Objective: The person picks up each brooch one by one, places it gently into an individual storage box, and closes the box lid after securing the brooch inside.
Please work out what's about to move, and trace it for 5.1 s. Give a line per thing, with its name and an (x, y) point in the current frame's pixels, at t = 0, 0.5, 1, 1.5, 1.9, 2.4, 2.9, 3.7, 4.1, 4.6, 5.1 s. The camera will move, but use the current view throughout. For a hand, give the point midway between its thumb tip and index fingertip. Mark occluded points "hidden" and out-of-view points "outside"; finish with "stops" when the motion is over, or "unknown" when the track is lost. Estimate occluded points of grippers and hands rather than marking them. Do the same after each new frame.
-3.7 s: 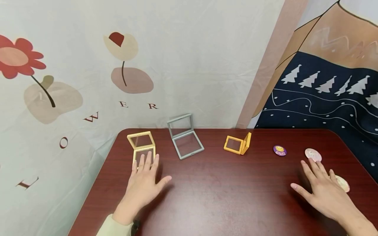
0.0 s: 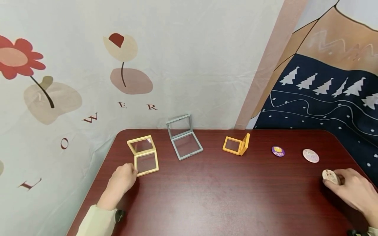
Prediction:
pale yellow storage box: (145, 155) (146, 157) (148, 160) (150, 162) (153, 165) (158, 169) (162, 172) (171, 176) (174, 177) (176, 178) (179, 180)
cream round brooch: (331, 178) (325, 176) (319, 176) (309, 175) (302, 173) (294, 173) (283, 173) (254, 174) (240, 175) (224, 177) (208, 183)
left hand: (130, 173) (131, 176) (134, 180) (136, 183) (139, 186) (143, 189) (147, 193) (154, 196) (156, 197) (158, 198) (160, 200)
right hand: (327, 178) (321, 174) (313, 175) (303, 174) (296, 173) (288, 173) (276, 173) (248, 174) (234, 176) (217, 179) (201, 184)

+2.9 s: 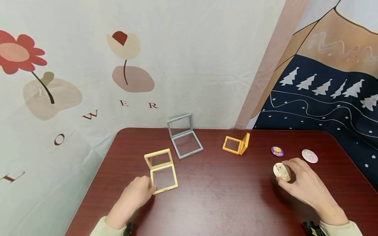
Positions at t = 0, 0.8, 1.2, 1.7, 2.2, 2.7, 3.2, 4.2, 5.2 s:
pale yellow storage box: (162, 170) (171, 174) (174, 176) (176, 177) (179, 178) (181, 180) stops
cream round brooch: (282, 172) (254, 173) (240, 174) (224, 176) (208, 181) (197, 185) (187, 186) (182, 187) (182, 188)
left hand: (147, 191) (154, 194) (156, 195) (158, 197) (160, 198) (162, 198) stops
right hand: (276, 173) (247, 174) (233, 175) (217, 177) (201, 183) (190, 186) (181, 187) (177, 190) (187, 169)

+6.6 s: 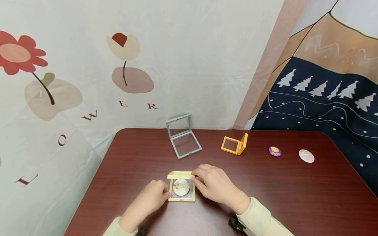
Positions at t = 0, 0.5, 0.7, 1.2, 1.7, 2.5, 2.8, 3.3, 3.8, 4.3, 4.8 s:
left hand: (163, 198) (163, 197) (164, 197) (160, 197) (163, 197) (164, 202) (164, 202) (164, 202) (163, 201) (163, 201) (165, 184)
right hand: (187, 179) (186, 190) (186, 193) (188, 198) (190, 201) (191, 203) (191, 203) (202, 188) (229, 177) (252, 172) (269, 166)

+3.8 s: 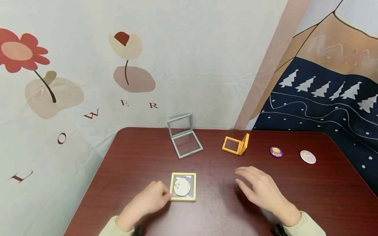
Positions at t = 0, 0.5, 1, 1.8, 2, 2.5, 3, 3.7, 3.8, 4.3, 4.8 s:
left hand: (163, 201) (163, 200) (166, 184) (167, 153) (168, 151) (172, 146) (173, 145) (171, 152) (171, 153) (172, 153) (175, 154)
right hand: (230, 177) (253, 173) (271, 167) (290, 158) (291, 156) (297, 152) (301, 152) (304, 156) (305, 157) (305, 155) (303, 150)

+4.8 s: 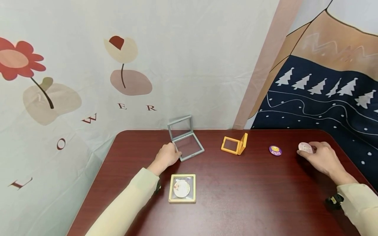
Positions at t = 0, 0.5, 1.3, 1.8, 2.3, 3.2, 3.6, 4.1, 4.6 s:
gray storage box: (185, 138) (187, 140) (192, 143) (195, 144) (198, 145) (201, 146) stops
pink round brooch: (305, 148) (302, 146) (291, 145) (283, 143) (269, 141) (243, 143) (232, 145) (222, 148) (213, 151)
left hand: (174, 156) (177, 157) (179, 160) (182, 162) (183, 162) (186, 164) stops
right hand: (302, 148) (296, 145) (285, 144) (277, 143) (262, 140) (235, 143) (225, 145) (215, 148) (206, 151)

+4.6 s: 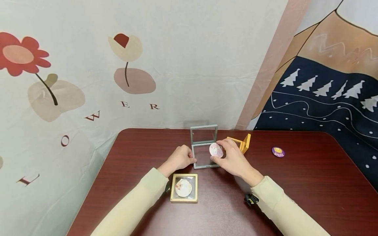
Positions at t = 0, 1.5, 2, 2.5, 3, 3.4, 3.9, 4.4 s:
gray storage box: (206, 147) (207, 150) (207, 150) (207, 150) (208, 150) (207, 153) (207, 157) (207, 158)
pink round brooch: (216, 151) (207, 158) stops
right hand: (209, 151) (200, 159) (205, 149) (211, 134) (213, 135) (214, 138) (214, 148) (214, 158)

